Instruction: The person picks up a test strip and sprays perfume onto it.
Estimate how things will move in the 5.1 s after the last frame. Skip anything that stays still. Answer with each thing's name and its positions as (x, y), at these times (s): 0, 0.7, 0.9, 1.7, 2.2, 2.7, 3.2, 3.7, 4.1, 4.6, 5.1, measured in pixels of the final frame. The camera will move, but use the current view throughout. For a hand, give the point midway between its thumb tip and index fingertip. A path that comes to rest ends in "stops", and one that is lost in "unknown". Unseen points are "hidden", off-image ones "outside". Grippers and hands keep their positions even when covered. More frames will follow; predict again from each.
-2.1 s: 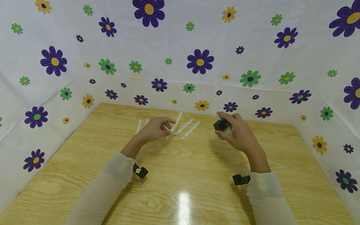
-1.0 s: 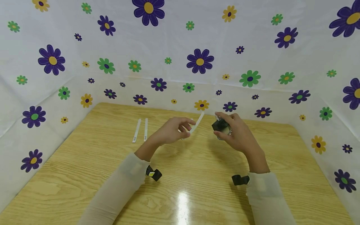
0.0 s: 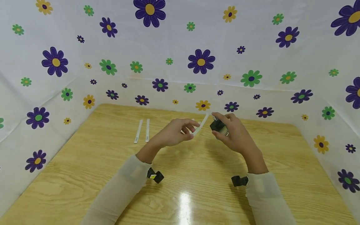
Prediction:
white paper test strip: (202, 124) (203, 123) (203, 124) (203, 124) (202, 124) (201, 124) (200, 127) (200, 132) stops

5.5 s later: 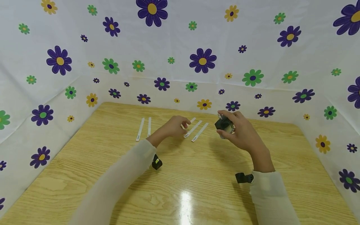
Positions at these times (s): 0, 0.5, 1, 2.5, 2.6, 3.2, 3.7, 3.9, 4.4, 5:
white paper test strip: (140, 129) (140, 129) (140, 129) (139, 128) (139, 128) (139, 129) (140, 128) (140, 126) (142, 121) (153, 124)
left hand: (190, 127) (174, 123) (154, 124) (142, 131) (142, 131) (143, 131) (142, 130) (141, 129) (145, 126) (157, 126)

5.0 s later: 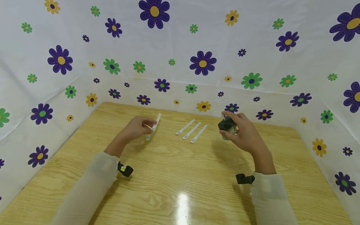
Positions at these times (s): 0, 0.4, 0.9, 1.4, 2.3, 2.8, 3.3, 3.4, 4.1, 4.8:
perfume bottle with dark top: (227, 126) (228, 126) (229, 126) (229, 126) (227, 127) (226, 128) (220, 128) stops
white paper test strip: (156, 122) (167, 123) (179, 125) (189, 128) (201, 126) stops
left hand: (157, 127) (167, 128) (179, 130) (188, 132) (195, 134) stops
right hand: (221, 123) (222, 123) (223, 122) (223, 123) (220, 124) (219, 125) (213, 125) stops

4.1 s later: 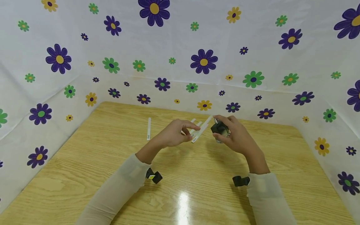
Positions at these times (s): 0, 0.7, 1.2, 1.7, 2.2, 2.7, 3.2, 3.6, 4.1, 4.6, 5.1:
perfume bottle with dark top: (220, 128) (221, 129) (221, 130) (225, 128) (229, 127) stops
white paper test strip: (205, 124) (204, 125) (204, 125) (204, 125) (203, 125) (205, 128) (208, 133) (209, 134) (210, 133) (208, 136) (208, 136)
left hand: (197, 133) (197, 133) (196, 133) (197, 133) (196, 133) (199, 135) (203, 138) (207, 138) (208, 139) (205, 137) (196, 132)
right hand: (213, 125) (214, 126) (215, 127) (218, 126) (222, 124) stops

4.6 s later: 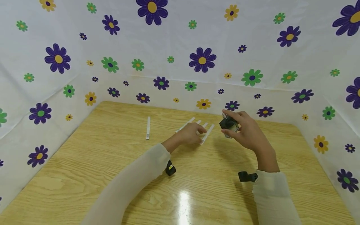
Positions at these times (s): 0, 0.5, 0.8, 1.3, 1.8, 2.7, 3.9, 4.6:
left hand: (204, 136) (195, 131) (187, 129) (172, 128) (157, 129) (144, 130) (145, 130) (150, 128)

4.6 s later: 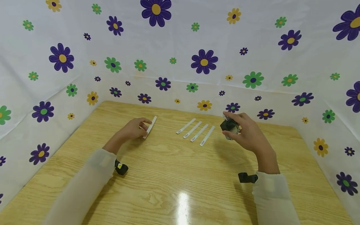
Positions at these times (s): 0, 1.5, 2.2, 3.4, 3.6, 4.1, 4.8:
perfume bottle with dark top: (230, 126) (231, 126) (231, 126) (222, 128) (220, 128) stops
white paper test strip: (151, 126) (184, 125) (192, 128) (197, 124) (199, 125) stops
left hand: (152, 128) (183, 130) (189, 133) (194, 134) stops
right hand: (224, 123) (225, 122) (224, 123) (215, 125) (213, 125) stops

